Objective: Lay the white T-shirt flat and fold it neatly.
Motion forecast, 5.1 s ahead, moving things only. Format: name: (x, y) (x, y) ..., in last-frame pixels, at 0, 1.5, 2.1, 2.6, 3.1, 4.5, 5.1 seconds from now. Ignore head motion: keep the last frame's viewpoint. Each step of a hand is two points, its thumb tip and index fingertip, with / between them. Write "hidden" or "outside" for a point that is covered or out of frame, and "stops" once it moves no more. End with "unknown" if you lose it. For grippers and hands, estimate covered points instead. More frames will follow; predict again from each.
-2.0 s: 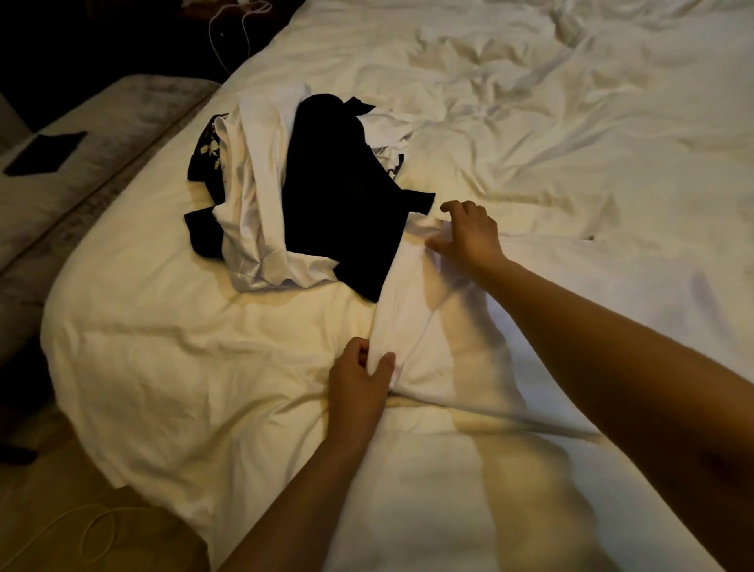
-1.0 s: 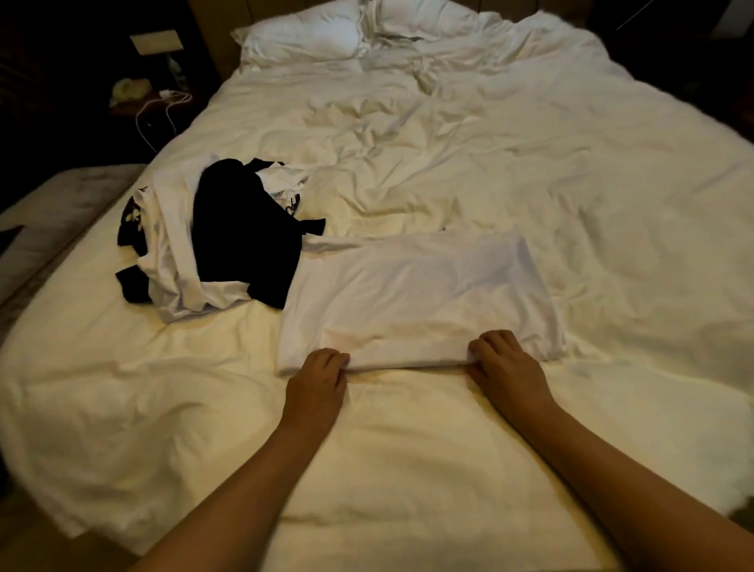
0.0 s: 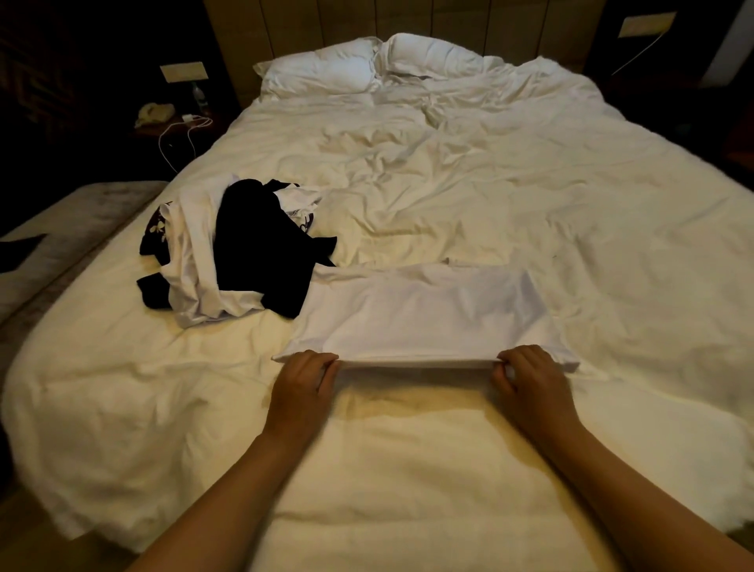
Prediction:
folded white T-shirt: (424, 316) (418, 296) (417, 298) (417, 298) (417, 298) (406, 292) (480, 292)
left hand: (331, 363)/(331, 360) (380, 257)/(376, 252) (407, 287)/(392, 267) (367, 290)/(347, 267) (375, 290)/(350, 266) (531, 281)/(521, 281) (526, 243)/(526, 249)
right hand: (505, 363)/(507, 364) (451, 261)/(459, 252) (404, 291)/(415, 270) (461, 285)/(475, 263) (469, 280)/(487, 263) (527, 294)/(554, 317) (533, 272)/(543, 271)

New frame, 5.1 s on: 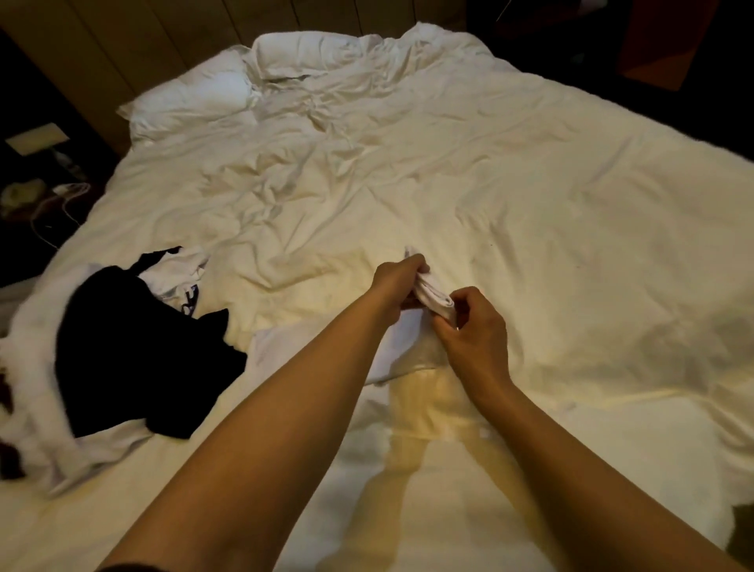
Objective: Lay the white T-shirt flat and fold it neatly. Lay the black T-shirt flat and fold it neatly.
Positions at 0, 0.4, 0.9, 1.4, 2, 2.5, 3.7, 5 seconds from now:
folded white T-shirt: (395, 336) (341, 335) (319, 350) (307, 358) (318, 355) (350, 328) (539, 288) (474, 296)
left hand: (424, 271)/(426, 277) (318, 315)/(317, 324) (258, 347)/(259, 354) (274, 348)/(240, 366) (269, 353)/(257, 369) (299, 320)/(294, 335) (502, 291)/(468, 289) (96, 393)/(81, 382)
right hand: (435, 312)/(446, 309) (328, 348)/(335, 349) (251, 380)/(263, 378) (296, 354)/(308, 355) (347, 326)/(369, 332) (387, 299)/(396, 302) (577, 257)/(606, 236) (143, 369)/(155, 333)

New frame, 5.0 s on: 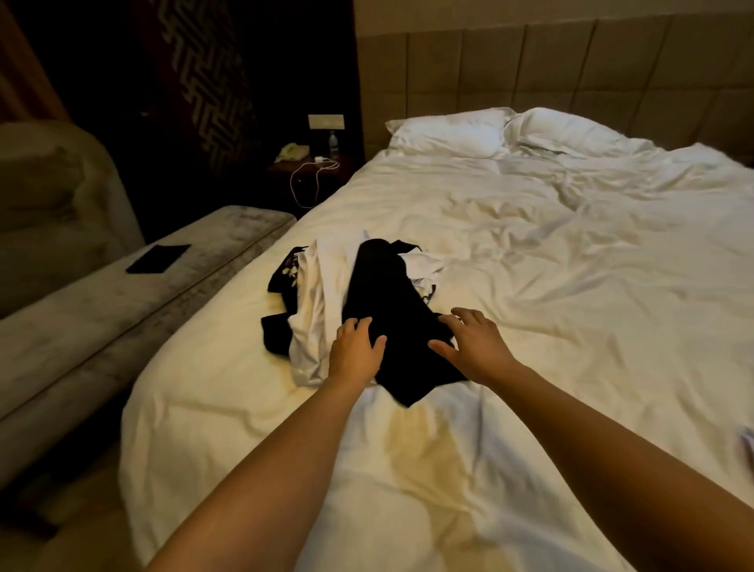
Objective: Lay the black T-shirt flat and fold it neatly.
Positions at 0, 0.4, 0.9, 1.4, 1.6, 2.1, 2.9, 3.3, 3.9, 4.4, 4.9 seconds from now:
black T-shirt with ring print: (395, 318) (389, 321) (389, 320) (460, 300) (461, 314) (419, 348) (397, 341) (413, 347) (396, 363) (403, 307) (458, 337)
crumpled white garment: (318, 307) (318, 307) (318, 307) (318, 307) (318, 307) (354, 301) (310, 324) (336, 317) (329, 324) (303, 321) (340, 322)
left hand: (382, 334)/(368, 319) (362, 336)/(355, 331) (348, 325)/(349, 323) (426, 299)/(428, 303) (454, 326)/(454, 327) (390, 321)/(390, 332) (280, 284)/(280, 284) (334, 278)/(314, 277) (334, 279)/(324, 283) (277, 269)/(270, 280) (311, 275)/(303, 285)
right hand: (432, 339)/(441, 316) (403, 328)/(418, 322) (428, 312)/(428, 319) (539, 275)/(531, 282) (528, 311)/(524, 323) (429, 315)/(431, 347) (428, 275)/(424, 281) (464, 300)/(467, 311) (384, 299)/(388, 305) (447, 205)/(436, 208) (542, 238)/(536, 260)

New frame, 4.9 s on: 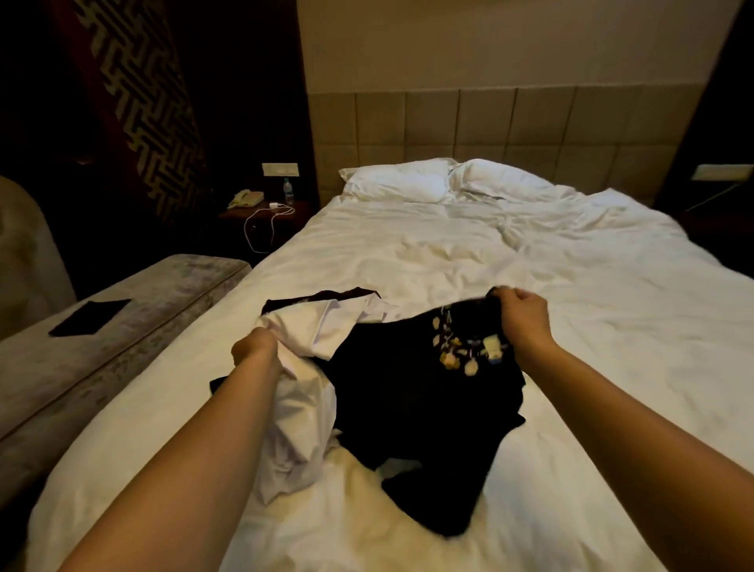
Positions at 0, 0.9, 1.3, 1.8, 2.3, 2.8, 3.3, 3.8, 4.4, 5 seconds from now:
black T-shirt with ring print: (424, 389) (433, 424) (441, 414) (463, 438) (490, 445) (481, 477) (446, 442) (469, 476) (489, 493) (548, 502)
crumpled white garment: (300, 383) (304, 399) (293, 415) (287, 401) stops
left hand: (268, 334)/(258, 345) (296, 351)/(297, 347) (300, 359)/(290, 344) (443, 473)/(429, 450) (389, 374)/(384, 379) (465, 443)/(443, 461) (358, 424)/(362, 428) (432, 453)/(417, 454) (484, 417)/(500, 422) (584, 392)/(573, 414)
right hand: (496, 289)/(492, 311) (449, 363)/(443, 368) (470, 330)/(458, 335) (494, 407)/(501, 413) (536, 419)/(529, 423) (522, 447)/(529, 462) (552, 425)/(557, 434) (520, 469)/(545, 491) (523, 436)/(520, 444) (582, 414)/(575, 423)

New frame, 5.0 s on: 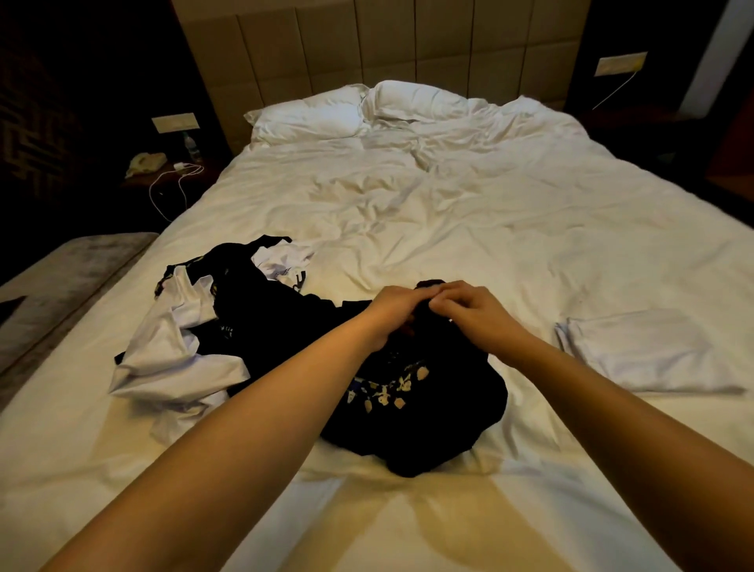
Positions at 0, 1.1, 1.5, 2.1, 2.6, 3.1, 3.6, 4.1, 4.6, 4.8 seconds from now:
black T-shirt with ring print: (412, 383) (393, 235) (400, 235) (379, 313) (387, 298) (364, 322) (393, 329) (402, 317) (382, 325) (397, 325)
left hand: (439, 284)/(438, 307) (329, 79)/(337, 82) (346, 64)/(346, 82) (340, 160)/(346, 164) (254, 191)/(262, 193) (317, 152)/(350, 148) (372, 219)/(370, 213) (316, 204)/(318, 211) (353, 176)/(355, 186) (344, 238)/(343, 237)
right hand: (432, 303)/(424, 312) (436, 4)/(424, 28) outside/(440, 15) (403, 141)/(399, 155) (448, 145)/(442, 145) (392, 143)/(386, 171) (379, 136)/(379, 148) (394, 188)/(401, 202) (432, 165)/(429, 194) (453, 134)/(449, 167)

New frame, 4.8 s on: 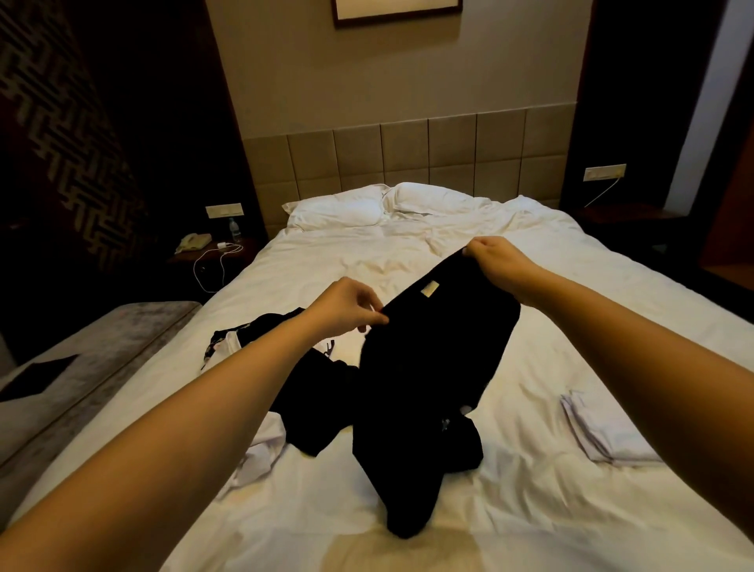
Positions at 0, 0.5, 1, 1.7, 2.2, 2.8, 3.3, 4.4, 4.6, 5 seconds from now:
black T-shirt with ring print: (422, 383) (412, 389) (408, 394) (381, 324) (391, 278) (421, 277) (423, 271) (446, 436) (439, 480) (438, 493)
left hand: (382, 314)/(381, 313) (356, 295)/(363, 299) (332, 306)/(333, 315) (312, 188)/(318, 200) (266, 62)/(267, 80) (281, 97)/(292, 84) (288, 79)/(296, 81) (312, 254)/(315, 262) (329, 318)/(328, 325) (346, 353)/(344, 361)
right hand: (462, 244)/(459, 266) (453, 281)/(450, 282) (484, 305)/(480, 298) (495, 180)/(484, 199) (479, 79)/(474, 80) (521, 34)/(519, 37) (546, 36)/(548, 30) (547, 237)/(552, 248) (524, 304)/(534, 316) (482, 344)/(488, 354)

